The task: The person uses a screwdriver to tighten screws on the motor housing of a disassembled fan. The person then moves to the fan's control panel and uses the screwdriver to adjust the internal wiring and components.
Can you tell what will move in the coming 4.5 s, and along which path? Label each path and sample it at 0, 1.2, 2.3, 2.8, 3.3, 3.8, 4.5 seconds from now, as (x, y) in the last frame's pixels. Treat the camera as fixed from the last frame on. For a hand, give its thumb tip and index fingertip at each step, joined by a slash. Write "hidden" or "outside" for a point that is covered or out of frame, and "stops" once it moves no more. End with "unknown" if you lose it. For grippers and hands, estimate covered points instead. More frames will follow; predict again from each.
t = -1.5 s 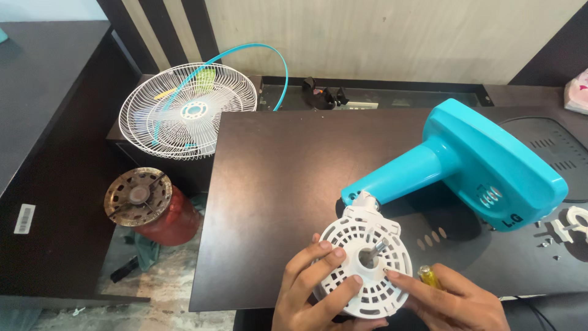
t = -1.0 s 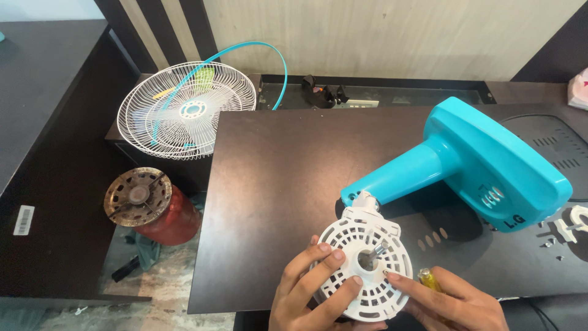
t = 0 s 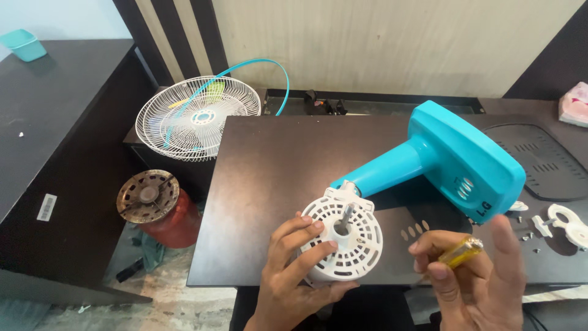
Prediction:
white fan motor housing: (340, 239) (338, 247) (339, 250) (338, 249) (339, 249) (335, 250) (333, 253)
yellow-handled screwdriver: (453, 258) (373, 244) (344, 242) (343, 244) (342, 249) (337, 248) (340, 240)
right hand: (439, 269)/(498, 222) (378, 247)/(389, 201) (363, 239)/(344, 203) (360, 233)/(347, 203) (368, 246)/(348, 219) (352, 243)/(337, 214) (322, 238)/(324, 204)

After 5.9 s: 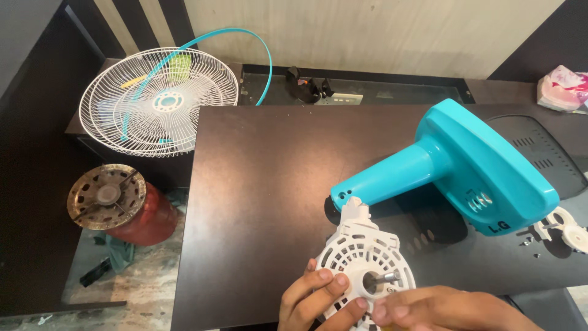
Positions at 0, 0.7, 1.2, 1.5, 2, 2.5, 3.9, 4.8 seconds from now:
yellow-handled screwdriver: (390, 326) (402, 325) (404, 317) (404, 314) (399, 310) (392, 319) (395, 306) (531, 308)
left hand: (366, 298)/(361, 300) (371, 304)/(368, 305) (368, 306)/(364, 303) (369, 308)/(364, 298) (408, 324)/(396, 286) outside/(375, 298) (402, 325)/(379, 297) (377, 315)/(365, 277)
right hand: outside/(402, 325) (447, 319)/(432, 306) (440, 302)/(421, 288) (431, 327)/(410, 296) (411, 324)/(412, 291) outside/(403, 307) (433, 320)/(406, 291) (552, 294)/(587, 248)

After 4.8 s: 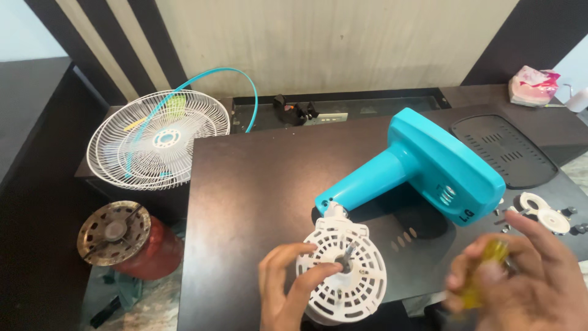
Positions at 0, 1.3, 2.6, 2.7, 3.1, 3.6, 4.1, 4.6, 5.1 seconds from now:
white fan motor housing: (342, 272) (325, 254) (313, 231) (315, 234) (313, 231) (312, 230) (318, 230) (330, 250) (336, 259)
yellow-handled screwdriver: (478, 280) (367, 286) (503, 246) (493, 238) (489, 234) (515, 226) (525, 241) (445, 246) (413, 239)
left hand: (347, 302)/(333, 268) (338, 281)/(315, 219) (326, 281)/(304, 219) (327, 283)/(304, 218) (328, 281)/(305, 220) (325, 282)/(304, 218) (328, 280)/(303, 211) (330, 283)/(310, 211) (327, 280)/(314, 215)
right hand: (492, 266)/(514, 223) (344, 297)/(344, 257) (477, 234)/(489, 227) (465, 228)/(481, 219) (467, 228)/(484, 222) (506, 216)/(518, 211) (521, 223)/(524, 227) (403, 233)/(400, 229) (379, 227)/(374, 227)

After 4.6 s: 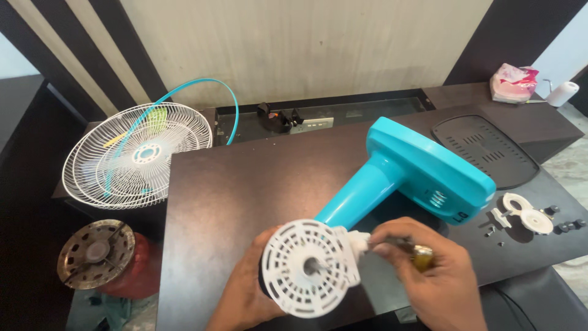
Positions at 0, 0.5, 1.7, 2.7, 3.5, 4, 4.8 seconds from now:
white fan motor housing: (308, 268) (315, 276) (306, 266) (290, 242) stops
yellow-handled screwdriver: (422, 259) (390, 254) (361, 278) (380, 221) (330, 209) (319, 215) (317, 221)
small metal screw: hidden (347, 243) (328, 259) (310, 231) (303, 233) (300, 234) hidden
left hand: (308, 303)/(286, 228) (307, 298)/(290, 232) (300, 297)/(280, 227) (298, 294)/(268, 220) stops
right hand: (380, 247)/(377, 243) (355, 243)/(350, 242) (352, 274)/(334, 253) (372, 219)/(362, 203) (329, 215)/(332, 189) (327, 219)/(320, 182) (310, 223)/(301, 194)

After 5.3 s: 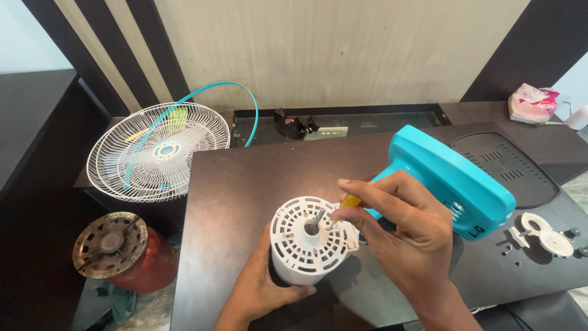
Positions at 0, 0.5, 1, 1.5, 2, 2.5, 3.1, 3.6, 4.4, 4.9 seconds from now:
yellow-handled screwdriver: (345, 206) (342, 210) (341, 211) (337, 212) (340, 197) (336, 199) (346, 197) (333, 206) (341, 202) (334, 206)
right hand: (338, 211)/(343, 178) (334, 220)/(339, 180) (353, 212)/(343, 189) (352, 206)/(343, 187) (335, 199)/(336, 169) (326, 205)/(333, 178) (350, 194)/(351, 158) (352, 211)/(326, 186) (343, 207)/(334, 183) (343, 206)/(340, 176)

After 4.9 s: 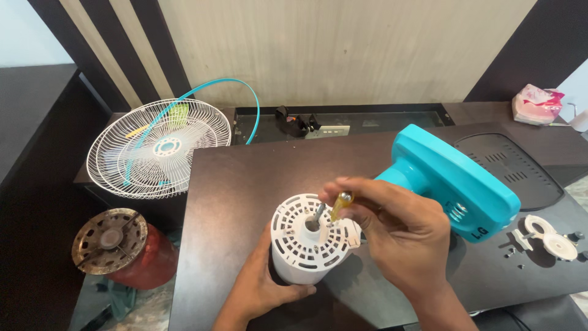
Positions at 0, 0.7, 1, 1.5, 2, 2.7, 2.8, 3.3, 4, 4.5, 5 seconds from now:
yellow-handled screwdriver: (338, 207) (349, 205) (344, 201) (351, 198) (349, 202) (348, 202) (347, 201) (349, 207) (354, 199) (343, 206) (340, 198)
right hand: (347, 207)/(345, 177) (345, 208)/(359, 181) (352, 204)/(346, 176) (344, 202)/(361, 180) (344, 209)/(359, 186) (336, 212)/(344, 179) (342, 207)/(346, 176) (357, 207)/(349, 183) (344, 198)/(353, 174) (352, 204)/(342, 186) (340, 207)/(329, 173)

